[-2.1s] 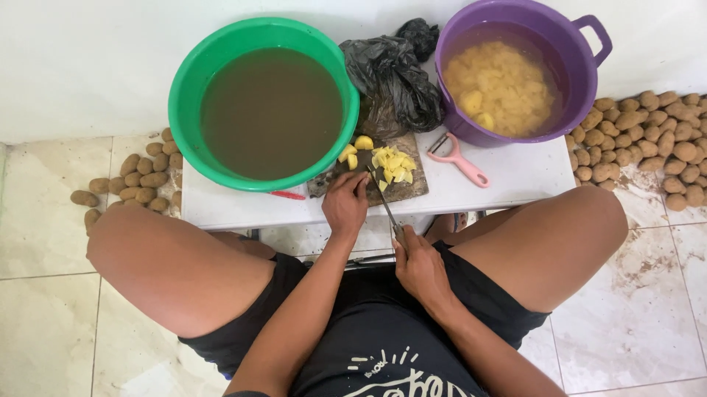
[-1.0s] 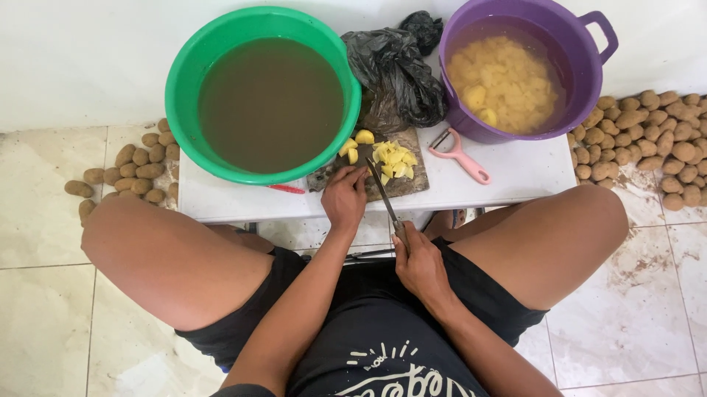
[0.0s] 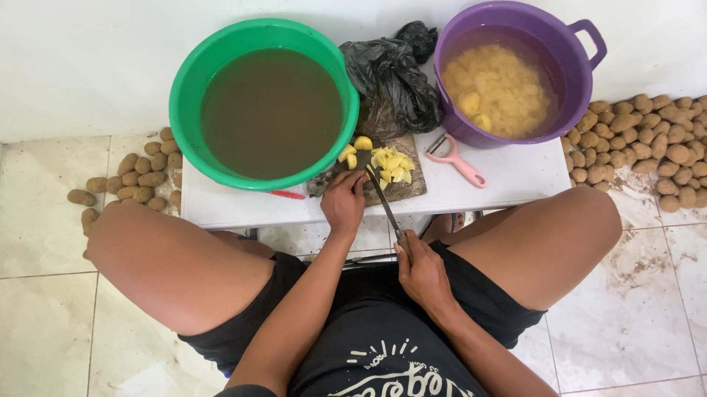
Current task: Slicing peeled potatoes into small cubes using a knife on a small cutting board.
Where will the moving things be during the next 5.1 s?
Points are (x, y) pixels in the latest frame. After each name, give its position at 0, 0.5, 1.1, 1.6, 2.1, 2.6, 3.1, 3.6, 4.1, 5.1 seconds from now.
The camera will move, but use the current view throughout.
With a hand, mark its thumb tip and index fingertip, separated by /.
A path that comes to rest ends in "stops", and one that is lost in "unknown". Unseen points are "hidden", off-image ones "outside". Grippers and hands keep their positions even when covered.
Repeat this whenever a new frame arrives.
right hand: (398, 247)/(407, 228) (397, 246)/(407, 228) (396, 247)/(404, 229) (396, 246)/(404, 229) (391, 246)/(401, 228) (394, 248)/(405, 234) (393, 245)/(402, 228) (388, 236)/(398, 220) (393, 245)/(404, 230) (396, 244)/(406, 227)

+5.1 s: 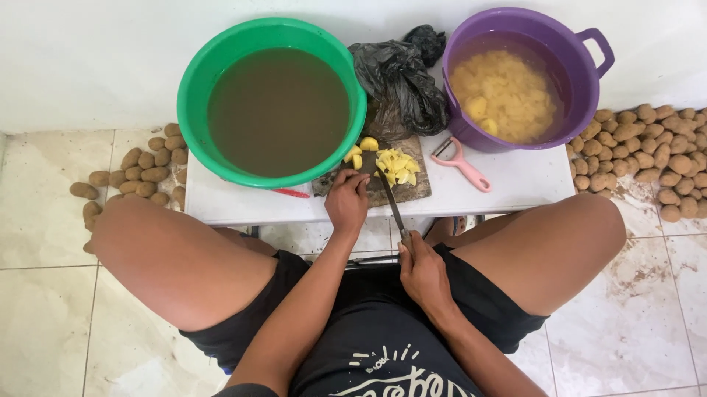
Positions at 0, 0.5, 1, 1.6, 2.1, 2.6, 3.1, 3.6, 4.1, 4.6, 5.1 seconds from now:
kitchen knife: (394, 210) (391, 213) (392, 213) (385, 205) (388, 209) (389, 211) (384, 205) (392, 211) (411, 223) (394, 222) (387, 217)
left hand: (364, 180)/(367, 176) (369, 177)/(368, 177) (368, 176)/(367, 178) (365, 175)/(366, 175) (366, 175)/(367, 176) (364, 175)/(367, 175) (367, 175)/(367, 177) (365, 178)/(370, 173) (390, 185)/(370, 164) (348, 171)/(349, 168) (352, 176)/(350, 166)
right hand: (400, 245)/(410, 229) (397, 247)/(407, 231) (398, 247)/(408, 230) (390, 237)/(402, 222) (396, 246)/(405, 228) (395, 247)/(405, 230) (390, 238)/(400, 223) (399, 247)/(410, 231) (424, 257)/(424, 232) (406, 262)/(411, 235) (399, 253)/(407, 233)

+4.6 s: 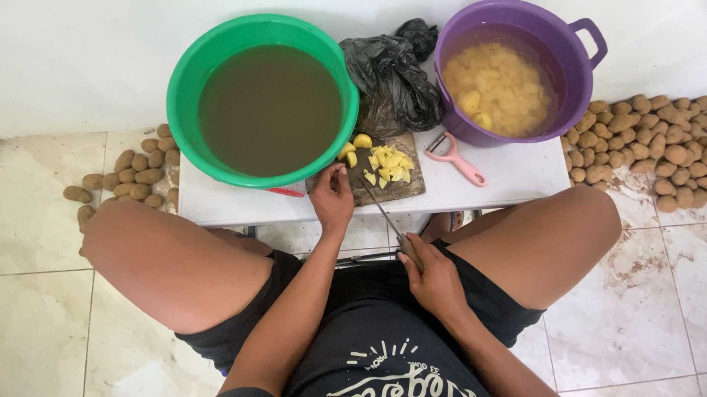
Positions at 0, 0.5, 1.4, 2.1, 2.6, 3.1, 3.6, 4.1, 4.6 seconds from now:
kitchen knife: (389, 221) (382, 216) (388, 210) (382, 210) (385, 215) (383, 214) (376, 207) (379, 211) (385, 220)
peeled potato piece: (351, 159) (352, 161) (352, 174) (361, 175) stops
left hand: (342, 171)/(343, 168) (346, 176)/(344, 166) (353, 179)/(348, 168) (360, 178)/(360, 169) (354, 175)/(360, 165) stops
right hand: (402, 260)/(406, 233) (394, 251)/(403, 231) (399, 243)/(407, 227) (391, 243)/(398, 230) (394, 251)/(400, 236) (391, 250)/(399, 235) (381, 241)/(390, 226) (386, 246)/(395, 233) (395, 260)/(404, 241)

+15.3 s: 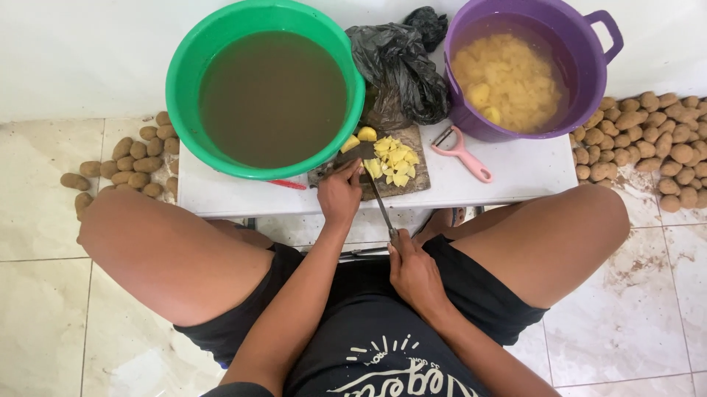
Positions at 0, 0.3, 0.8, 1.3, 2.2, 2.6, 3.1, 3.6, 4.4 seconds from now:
kitchen knife: (383, 210) (390, 217) (384, 209) (382, 207) (394, 212) (392, 204) (388, 200) (417, 212) (384, 196)
left hand: (357, 167)/(359, 157) (358, 168)/(359, 159) (358, 168)/(360, 159) (354, 170)/(359, 159) (358, 171)/(364, 159) (356, 170)/(361, 161) (359, 173)/(360, 161) (399, 181)/(372, 153) (357, 169)/(357, 163)
right hand: (391, 247)/(400, 227) (401, 256)/(410, 239) (393, 245)/(400, 226) (390, 247)/(398, 228) (400, 244)/(409, 227) (399, 238)/(409, 222) (398, 236)/(405, 217) (429, 248)/(434, 223) (396, 229)/(402, 224)

